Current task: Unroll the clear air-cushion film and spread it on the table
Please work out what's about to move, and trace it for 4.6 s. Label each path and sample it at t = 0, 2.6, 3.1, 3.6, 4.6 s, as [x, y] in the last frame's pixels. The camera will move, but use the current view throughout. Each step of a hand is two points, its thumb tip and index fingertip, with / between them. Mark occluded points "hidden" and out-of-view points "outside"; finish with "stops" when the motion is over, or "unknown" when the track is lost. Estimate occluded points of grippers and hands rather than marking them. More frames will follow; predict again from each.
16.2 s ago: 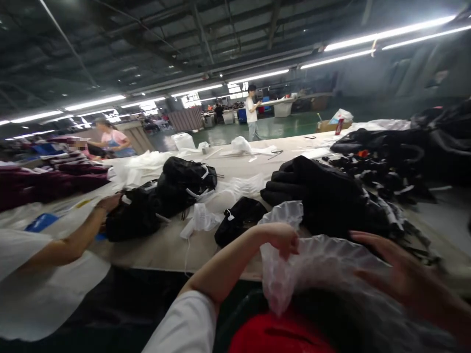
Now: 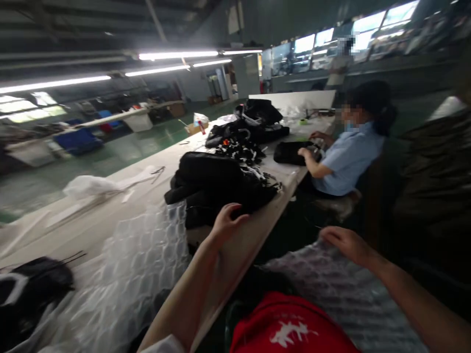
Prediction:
clear air-cushion film sheet: hidden [133, 230] [142, 252] [172, 239] [172, 239]
left hand: [243, 218]/[238, 208] [78, 275]/[83, 280] [82, 294]/[90, 296] [250, 237]/[242, 221] [265, 222]/[260, 224]

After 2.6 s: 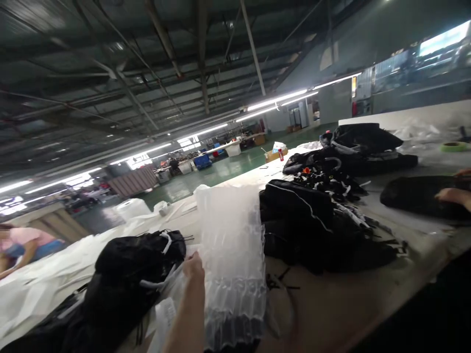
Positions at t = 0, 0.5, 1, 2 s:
clear air-cushion film sheet: [230, 237] [231, 259] [271, 266] [271, 266]
left hand: [195, 254]/[196, 260] [193, 269]/[195, 274] [354, 310]/[337, 277] [380, 298]/[367, 296]

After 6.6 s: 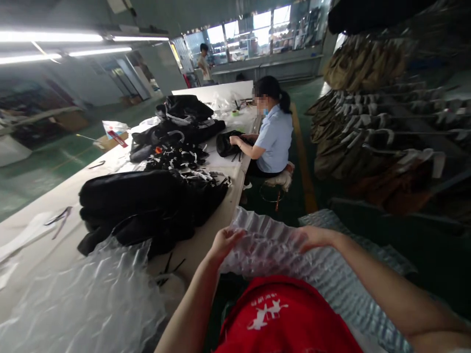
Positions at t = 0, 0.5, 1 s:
long clear air-cushion film strip: [291, 253] [281, 253] [280, 265]
left hand: [245, 232]/[242, 238] [226, 225]/[216, 215] [272, 261]/[268, 256]
right hand: [300, 255]/[290, 242] [297, 250]/[296, 250] [288, 265]/[281, 261]

